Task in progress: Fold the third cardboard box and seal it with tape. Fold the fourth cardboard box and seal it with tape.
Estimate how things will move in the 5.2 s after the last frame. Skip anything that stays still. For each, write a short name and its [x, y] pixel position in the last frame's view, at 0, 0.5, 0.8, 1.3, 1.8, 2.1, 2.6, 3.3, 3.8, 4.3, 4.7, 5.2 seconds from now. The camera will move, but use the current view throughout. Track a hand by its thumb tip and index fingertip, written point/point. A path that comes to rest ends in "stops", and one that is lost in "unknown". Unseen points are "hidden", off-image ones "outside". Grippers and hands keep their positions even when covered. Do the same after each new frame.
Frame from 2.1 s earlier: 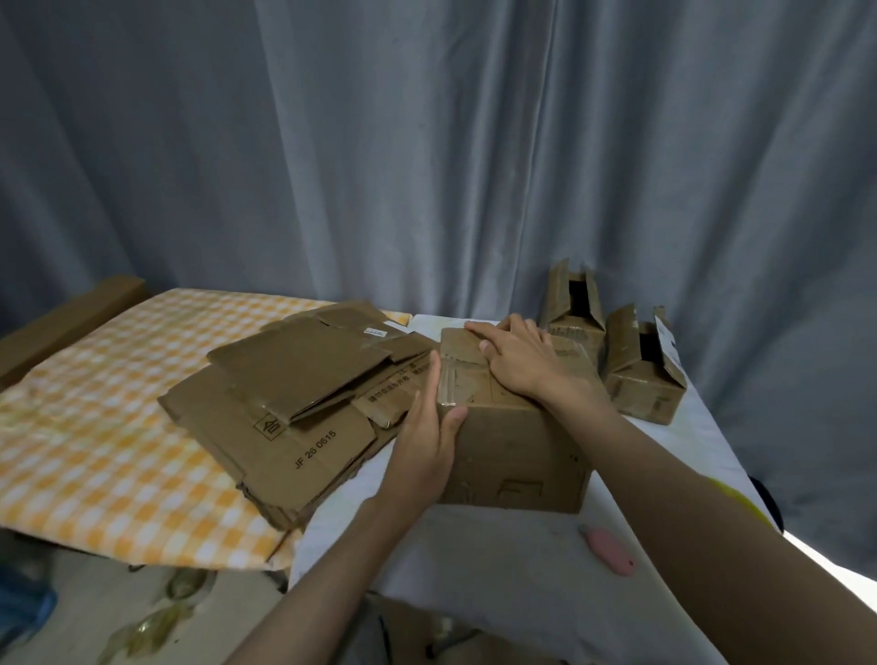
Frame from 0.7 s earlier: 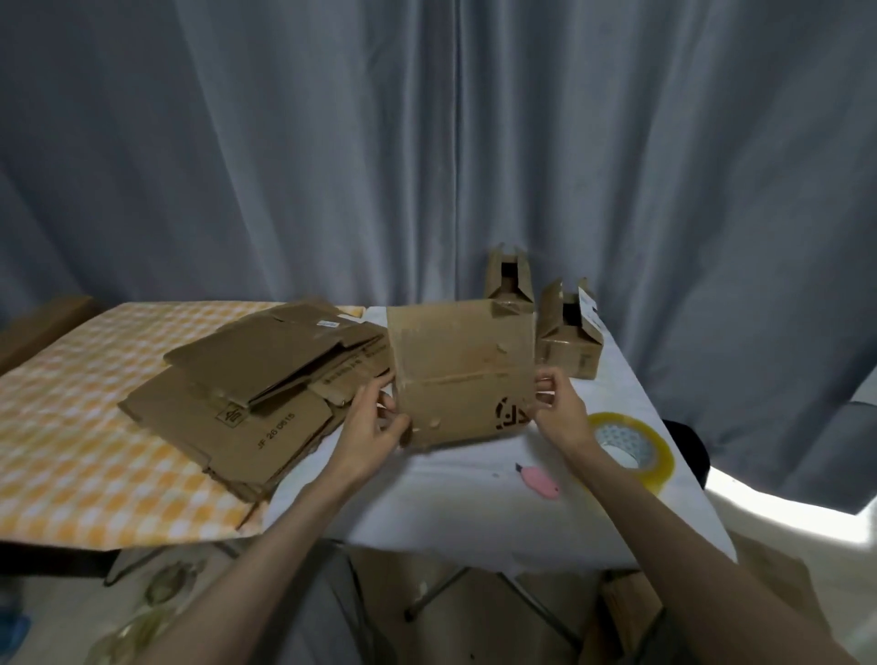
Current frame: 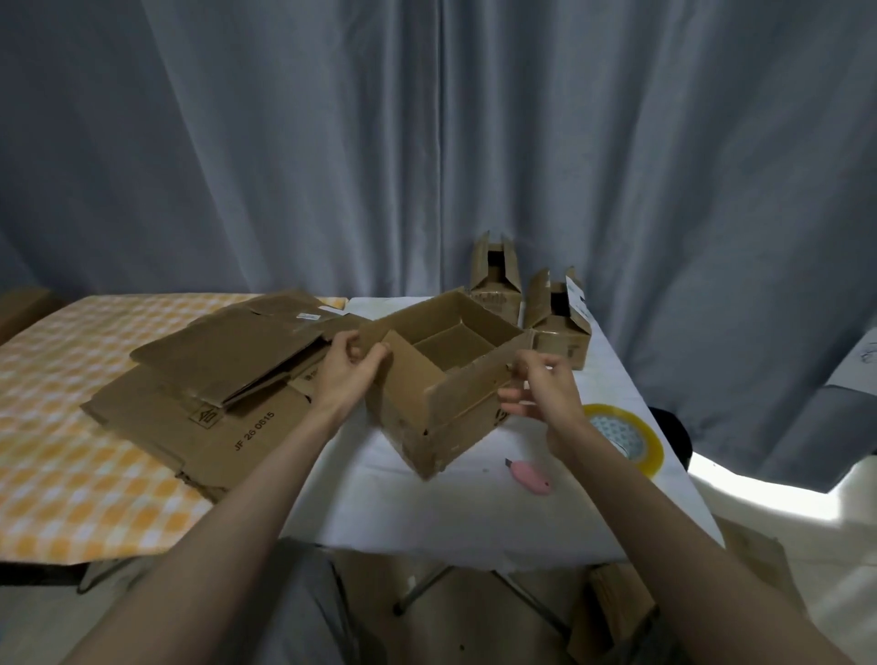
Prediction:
wide cardboard box with barcode: [441, 384] [461, 391] [463, 391] [455, 400] [460, 389] [427, 297] [447, 307] [442, 304] [435, 294] stops
cardboard box with torn white label mark: [233, 350] [233, 350] [233, 350] [233, 350] [233, 350] [233, 350] [233, 350] [233, 350] [244, 344] [239, 350] [230, 346] [261, 285]
left hand: [388, 341]/[363, 333] [459, 362]/[431, 298] [467, 380]/[466, 299] [444, 306]/[401, 281] [452, 428]/[419, 351] [425, 332]/[389, 264] [446, 322]/[424, 282] [428, 322]/[413, 289] [277, 361]/[243, 352] [279, 374]/[243, 376] [252, 363]/[258, 369] [192, 254]/[194, 266]
right hand: [519, 352]/[527, 358] [517, 335]/[513, 334] [533, 338]/[522, 339] [473, 380]/[483, 362] [480, 374]/[503, 354] [454, 292]/[472, 275] [470, 322]/[479, 298] [456, 318]/[464, 288] [333, 352]/[328, 323] [332, 358]/[329, 353] [332, 369]/[325, 359] [322, 267]/[326, 245]

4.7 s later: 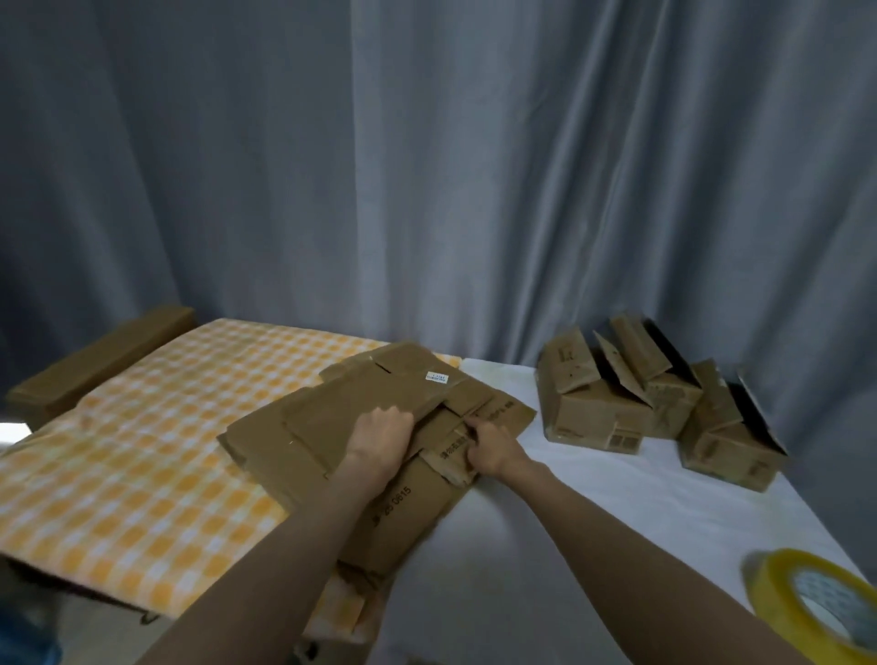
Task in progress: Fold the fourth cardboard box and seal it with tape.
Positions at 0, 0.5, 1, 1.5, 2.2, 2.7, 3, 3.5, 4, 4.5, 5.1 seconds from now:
cardboard box with torn white label mark: [373, 400] [448, 352] [620, 487] [616, 517] [614, 516] [621, 526] [619, 523] [618, 526] [619, 529] [620, 514] [622, 531]
left hand: [398, 424]/[400, 431] [406, 317]/[401, 327] [545, 381]/[540, 397] [550, 421]/[541, 435] [579, 400]/[593, 362] [641, 484]/[605, 417] [640, 498]/[608, 423] [634, 492]/[600, 415] [625, 449]/[597, 410] [638, 452]/[611, 397] [620, 491]/[596, 442]
right hand: [474, 443]/[461, 428] [509, 341]/[518, 318] [732, 407]/[705, 401] [717, 458]/[710, 451] [713, 451]/[698, 443] [711, 452]/[691, 445] [713, 459]/[699, 440] [658, 442]/[646, 416] [644, 458]/[643, 425] [669, 463]/[666, 431] [649, 488]/[645, 453]

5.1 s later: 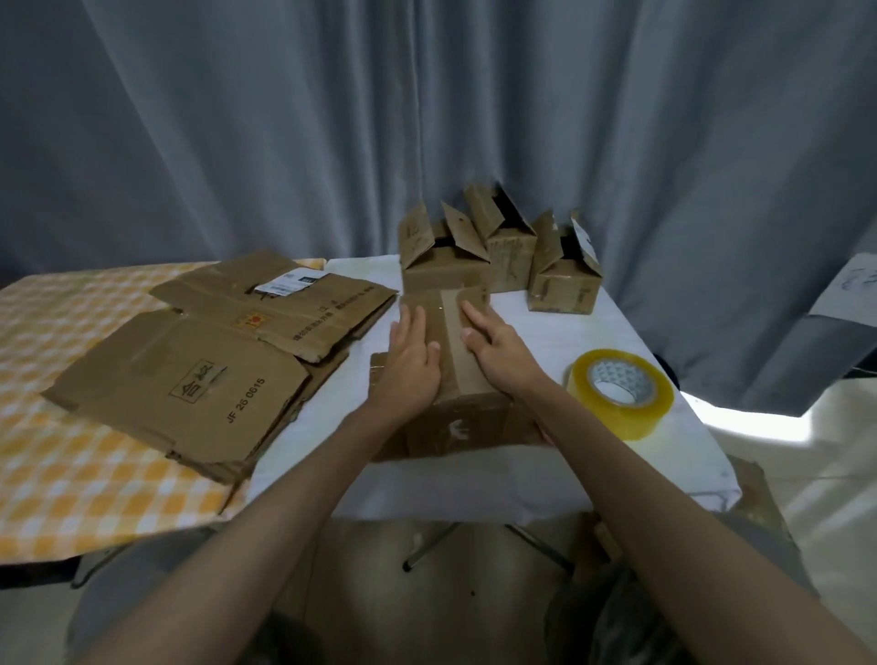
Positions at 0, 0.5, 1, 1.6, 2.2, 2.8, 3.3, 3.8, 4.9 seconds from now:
yellowish packing tape roll: [619, 391] [611, 396] [603, 341] [548, 282] [593, 227] [611, 196] [623, 151] [501, 131] [380, 207]
left hand: [435, 338]/[417, 302] [473, 411]/[464, 315] [513, 387]/[466, 309] [495, 295]/[504, 257] [539, 257]/[543, 250] [538, 227]/[543, 232] [515, 175]/[516, 147] [421, 190]/[412, 166] [423, 291]/[429, 287]
right hand: [466, 330]/[467, 301] [579, 402]/[593, 368] [599, 379]/[599, 357] [558, 342]/[552, 302] [581, 320]/[569, 276] [586, 294]/[571, 256] [587, 195]/[567, 234] [502, 227]/[498, 245] [476, 269]/[478, 278]

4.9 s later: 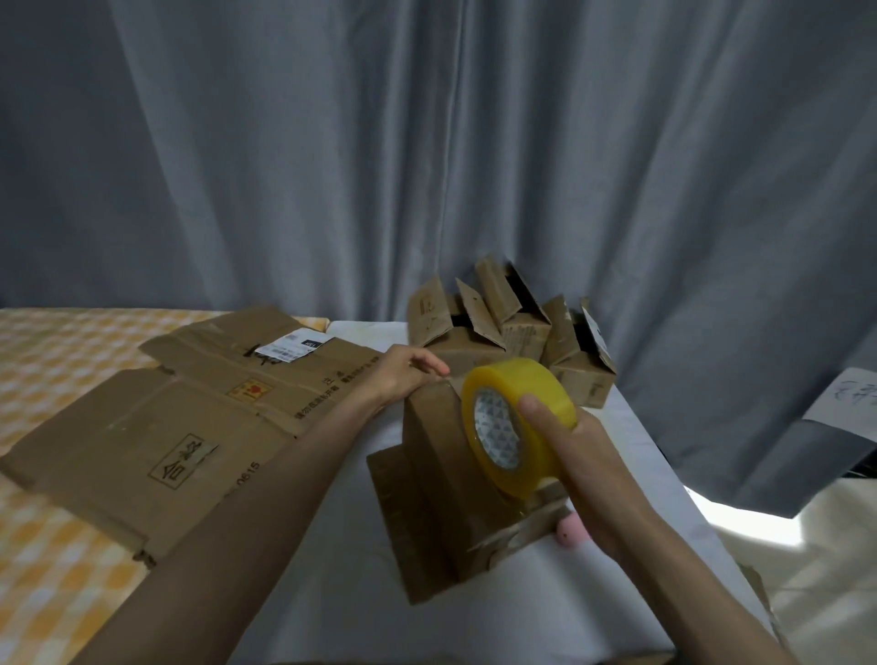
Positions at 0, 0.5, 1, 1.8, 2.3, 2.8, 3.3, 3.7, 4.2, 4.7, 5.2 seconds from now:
cardboard box with torn white label mark: [469, 477] [457, 480] [456, 462] [454, 469] [471, 471] [470, 452] [458, 420] [460, 425] [469, 424] [461, 417] [455, 414]
yellowish packing tape roll: [518, 426] [516, 412] [519, 395] [562, 439] [598, 565] [540, 547] [498, 514] [498, 525] stops
small pink box cutter: [571, 531] [571, 531] [571, 531] [571, 531] [571, 531] [571, 531] [571, 531] [571, 531] [575, 521] [524, 443] [494, 451]
left hand: [440, 377]/[447, 374] [437, 367]/[448, 372] [410, 378]/[432, 354] [417, 417]/[456, 373] [436, 411]/[458, 376] [518, 435]/[476, 386] [478, 411]/[454, 366] [482, 414]/[458, 369] [512, 467]/[466, 391] [511, 501]/[458, 396] [510, 497]/[461, 396]
right hand: [529, 397]/[517, 390] [498, 436]/[534, 407] [522, 397]/[543, 371] [544, 410]/[569, 405] [565, 525]/[599, 513] [519, 513]/[548, 493] [479, 508]/[505, 485] [483, 511]/[496, 493] [559, 529]/[569, 514] [519, 440]/[507, 423] [486, 447]/[474, 443]

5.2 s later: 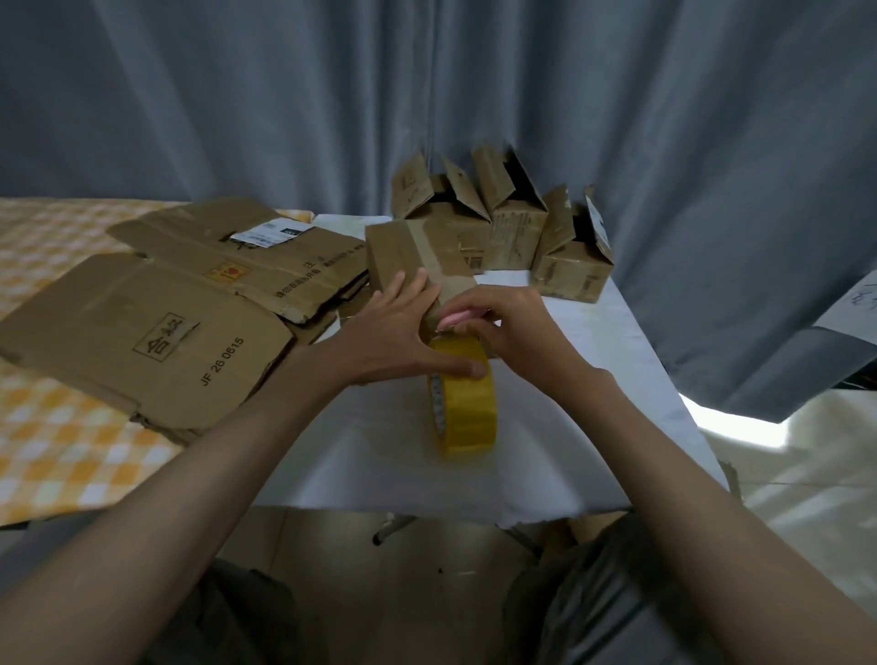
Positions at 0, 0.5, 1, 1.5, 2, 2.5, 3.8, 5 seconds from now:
cardboard box with torn white label mark: [421, 284] [419, 283] [425, 287] [428, 292] [437, 286] [444, 283] stops
yellowish packing tape roll: [462, 398] [462, 399] [462, 398] [471, 404] [499, 389] [497, 387] [497, 393] [491, 394]
small pink box cutter: [459, 319] [453, 325] [536, 371] [562, 367] stops
left hand: [476, 367]/[438, 277] [476, 367]/[438, 279] [477, 371]/[438, 279] [447, 295]/[438, 288] [466, 309]/[447, 275] [518, 371]/[501, 329] [504, 361]/[487, 346] [491, 362]/[482, 344]
right hand: [457, 322]/[444, 317] [449, 324]/[436, 321] [533, 371]/[527, 373] [472, 354]/[473, 348] [505, 380]/[511, 351] [506, 384]/[516, 351] [494, 417]/[523, 365] [484, 420]/[514, 368]

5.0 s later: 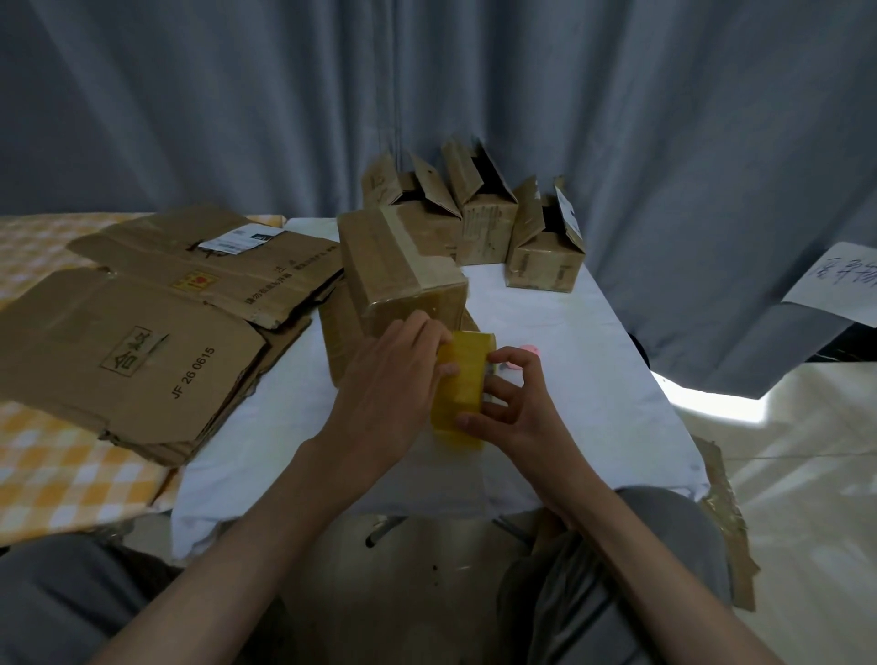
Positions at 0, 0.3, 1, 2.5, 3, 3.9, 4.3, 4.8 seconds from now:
yellowish packing tape roll: [463, 388] [462, 388] [451, 391] [459, 385] [477, 391] [510, 347] [531, 279] [525, 295]
left hand: [460, 356]/[452, 339] [456, 353]/[445, 338] [429, 347]/[424, 352] [432, 314]/[427, 324] [447, 306]/[451, 288] [394, 250]/[385, 266] [368, 276]/[366, 293] [357, 291]/[357, 307]
right hand: [458, 415]/[486, 361] [455, 413]/[483, 359] [444, 427]/[471, 368] [455, 370]/[470, 337] [478, 353]/[479, 343] [508, 369]/[512, 305] [560, 266]/[528, 227] [545, 281]/[506, 251]

